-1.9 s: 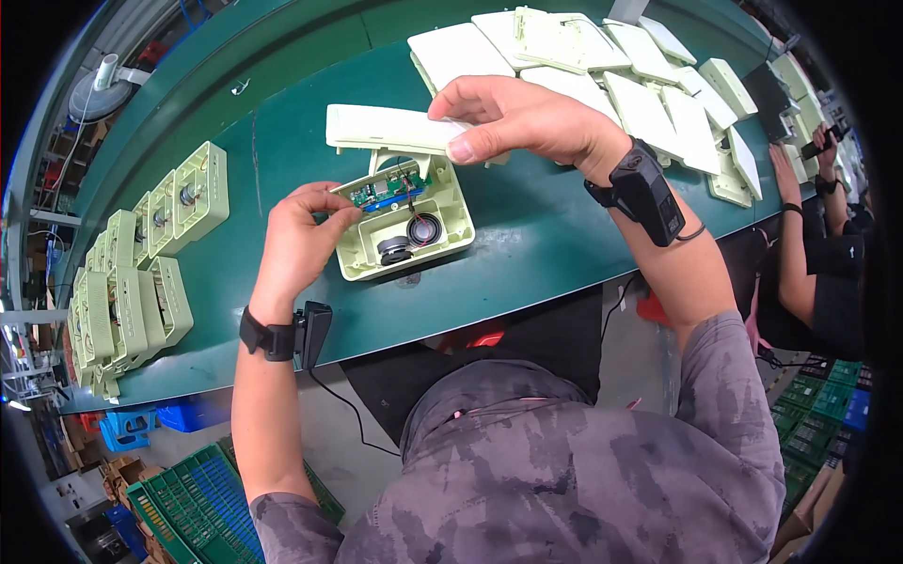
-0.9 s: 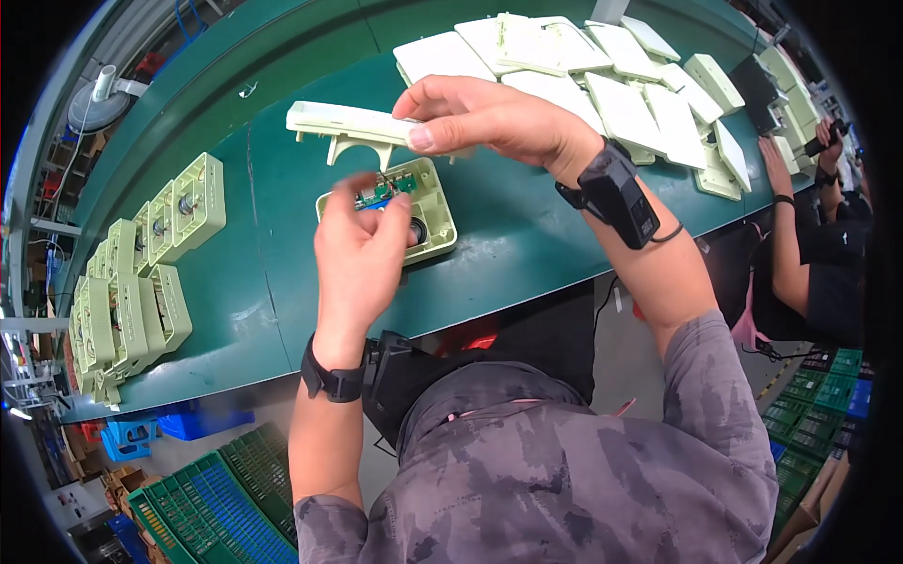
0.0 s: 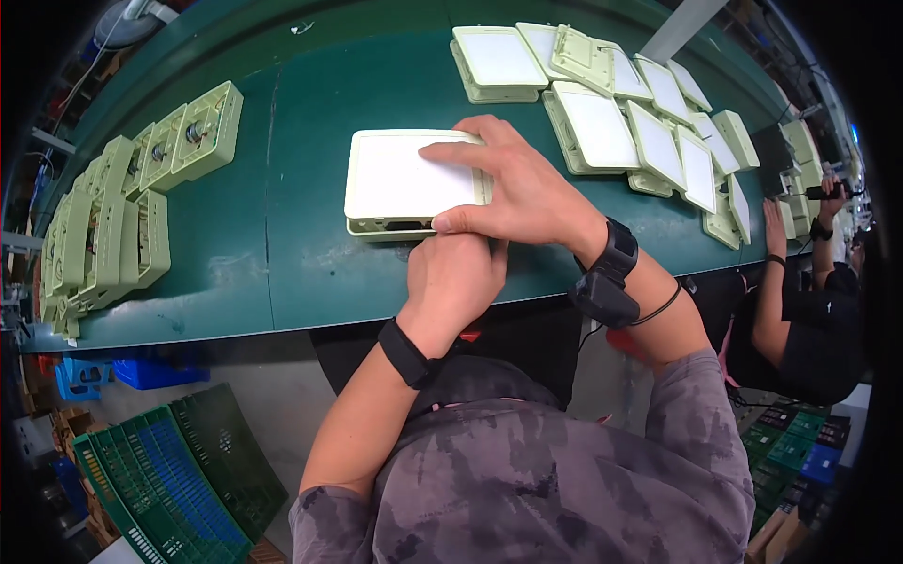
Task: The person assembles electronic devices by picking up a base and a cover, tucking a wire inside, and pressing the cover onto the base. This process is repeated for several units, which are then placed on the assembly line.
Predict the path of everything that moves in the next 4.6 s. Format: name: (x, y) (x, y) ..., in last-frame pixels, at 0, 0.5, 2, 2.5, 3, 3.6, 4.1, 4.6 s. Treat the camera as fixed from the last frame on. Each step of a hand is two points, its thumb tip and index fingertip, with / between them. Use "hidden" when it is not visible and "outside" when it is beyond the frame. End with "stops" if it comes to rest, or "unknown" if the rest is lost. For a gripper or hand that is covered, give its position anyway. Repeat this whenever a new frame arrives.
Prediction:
pale green speaker base: (412, 230) (416, 230) (385, 229) (664, 109) (741, 138) stops
white panel cover: (418, 175) (413, 181) (394, 204) (693, 142) (755, 132) stops
pale green speaker base: (207, 130) (207, 130) (207, 130) (207, 130) (208, 123) (355, 176) (418, 200) (418, 200)
white panel cover: (499, 58) (499, 58) (499, 58) (499, 58) (499, 58) (498, 57) (507, 31) (458, 93)
left hand: (501, 240)/(479, 244) (503, 245)/(482, 252) (335, 222)/(333, 195) (524, 168)/(489, 82) (231, 162)/(193, 151) (385, 233)/(350, 180) (374, 259)/(320, 186) (251, 132)/(283, 93)
right hand: (447, 227)/(430, 156) (449, 227)/(427, 160) (422, 252)/(427, 167) (716, 174)/(713, 130) (747, 156)/(761, 148) (522, 97)/(517, 64) (555, 73)/(544, 68) (517, 164)/(498, 126)

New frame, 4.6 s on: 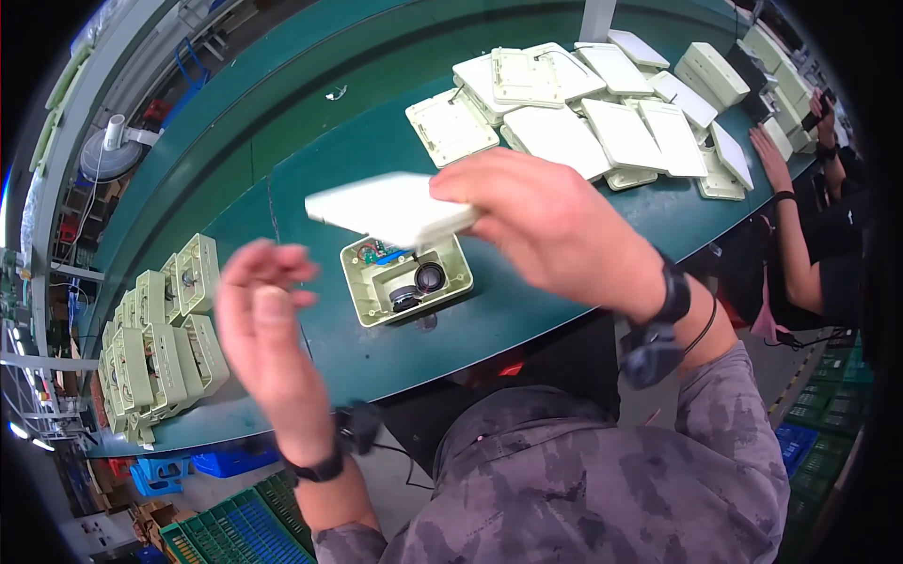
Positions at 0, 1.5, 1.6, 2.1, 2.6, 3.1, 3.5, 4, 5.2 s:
white panel cover: (392, 207) (375, 282) (387, 279) (355, 222) (345, 238) (354, 245) (355, 249) (354, 246) (341, 223)
left hand: (254, 292)/(268, 238) (380, 363)/(343, 263) (383, 352)/(348, 254) (344, 278)/(332, 218) (344, 289)/(334, 232) (356, 287)/(349, 244) (360, 289)/(349, 243) (359, 291)/(347, 243) (331, 257)/(351, 240)
right hand: (471, 238)/(444, 210) (449, 270)/(446, 262) (452, 271)/(447, 264) (444, 243)/(442, 244) (436, 223)/(440, 218) (428, 228)/(431, 223) stops

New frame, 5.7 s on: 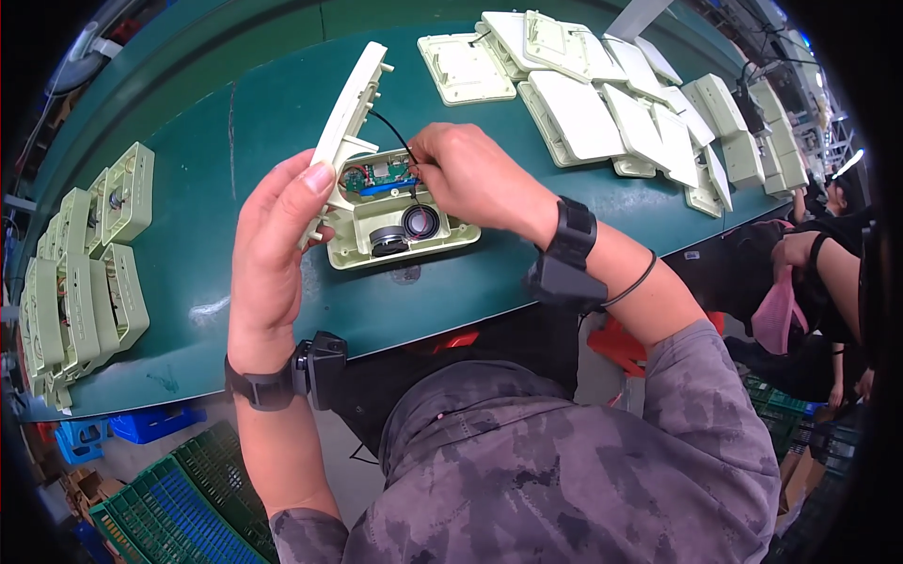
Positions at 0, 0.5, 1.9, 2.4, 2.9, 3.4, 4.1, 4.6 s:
pale green speaker base: (399, 211) (399, 211) (392, 211) (389, 210) (390, 209) (387, 195) (408, 191) (390, 224)
white panel cover: (347, 124) (373, 146) (442, 102) (433, 91) (431, 90) (421, 66) (404, 70) (409, 158)
left hand: (311, 168)/(337, 159) (334, 215)/(317, 136) (340, 205)/(342, 191) (347, 192)/(344, 167) (350, 198)/(345, 176) (350, 184)/(349, 136) (459, 189)/(439, 159) (495, 230)/(469, 237)
right hand: (421, 169)/(421, 165) (446, 164)/(433, 105) (492, 156)/(467, 123) (488, 146)/(465, 116) (488, 139)/(462, 116) (477, 101)/(455, 95) (443, 115)/(438, 94) (451, 215)/(433, 148)

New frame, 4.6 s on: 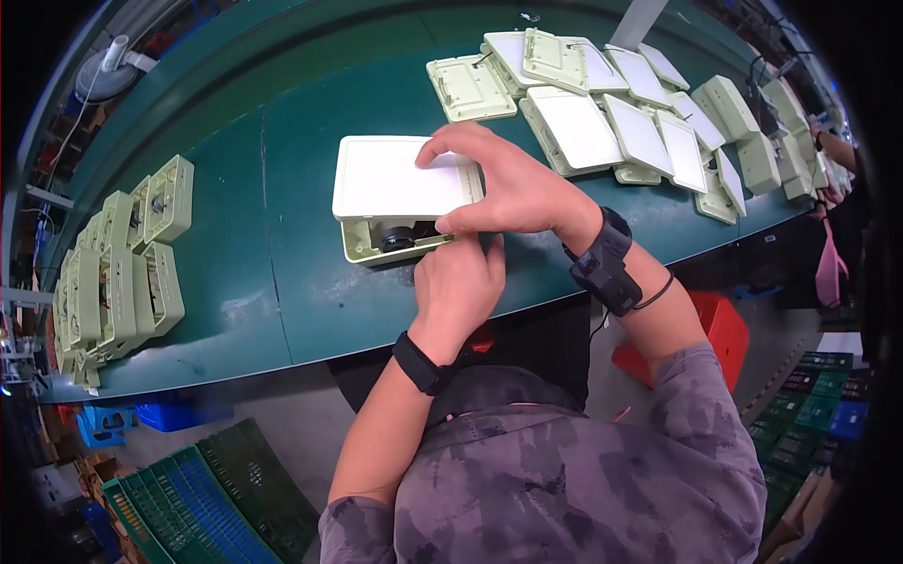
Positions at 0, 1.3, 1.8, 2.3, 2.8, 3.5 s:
pale green speaker base: (402, 237) (405, 249) (408, 249) (405, 249) (405, 250) (403, 262)
white panel cover: (406, 176) (403, 198) (402, 201) (396, 205) (395, 207) (399, 213)
left hand: (493, 240)/(472, 248) (500, 256)/(476, 264) (500, 274)/(470, 278) (496, 278)/(467, 282) (491, 285)/(465, 283) (340, 237)/(339, 227)
right hand: (445, 226)/(429, 167) (452, 243)/(413, 189) (453, 246)/(414, 196) (447, 248)/(415, 197) (444, 252)/(413, 199) (443, 262)/(410, 208)

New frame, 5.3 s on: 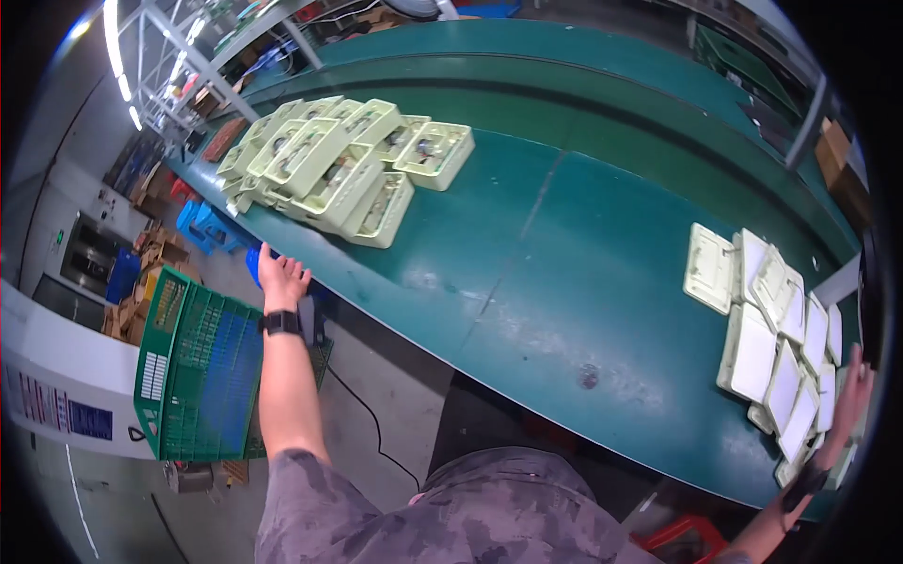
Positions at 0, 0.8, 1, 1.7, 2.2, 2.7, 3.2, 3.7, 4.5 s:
stack of pale green bases: (336, 180) (361, 208) (362, 202) (351, 207) (354, 198) (364, 180) (298, 189) stops
pale green speaker base: (306, 154) (321, 164) (324, 165) (326, 170) (329, 163) (344, 150) (287, 145) (308, 136) (435, 309)
white panel cover: (751, 352) (751, 352) (751, 352) (751, 352) (751, 352) (751, 352) (751, 352) (751, 352) (692, 294)
left hand: (259, 241)/(279, 255) (280, 204)/(287, 202) (280, 195)/(291, 190) (280, 198)/(290, 191) (284, 197)/(294, 188) (301, 190)/(320, 184) (263, 201)/(244, 186) (342, 246)/(318, 205) (382, 369)/(363, 288)
right hand: (855, 359)/(855, 343) (386, 255)/(396, 215) (388, 253)/(400, 216) (383, 257)/(395, 224) (383, 256)/(397, 222) (389, 252)/(403, 224) (330, 202)/(343, 157) (304, 185)/(318, 179) (556, 325)/(600, 293)

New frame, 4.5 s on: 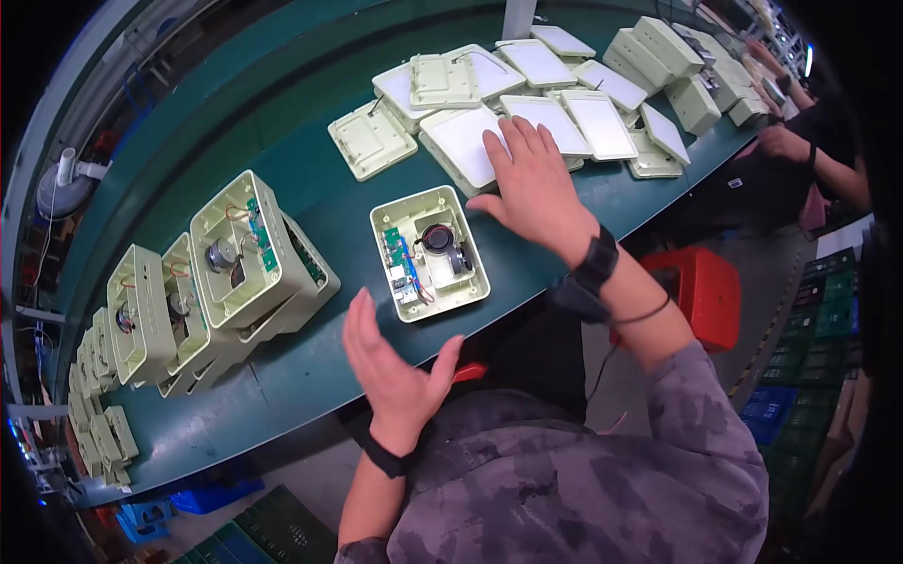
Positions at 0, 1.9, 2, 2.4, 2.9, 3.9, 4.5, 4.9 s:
white panel cover: (466, 141) (452, 315) (455, 315) (498, 347) (399, 240) (401, 203) (398, 217) (397, 218)
left hand: (450, 336)/(375, 298) (477, 394)/(384, 310) (471, 398)/(377, 308) (476, 427)/(397, 319) (388, 290)/(349, 254) (388, 247)/(360, 220) (394, 254)/(363, 232) (398, 250)/(366, 230)
right hand: (485, 179)/(493, 133) (493, 264)/(470, 288) (490, 269)/(466, 293) (502, 321)/(486, 322) (469, 230)/(458, 226) (447, 201)/(449, 194) (441, 209)/(441, 202) (442, 208)/(440, 202)

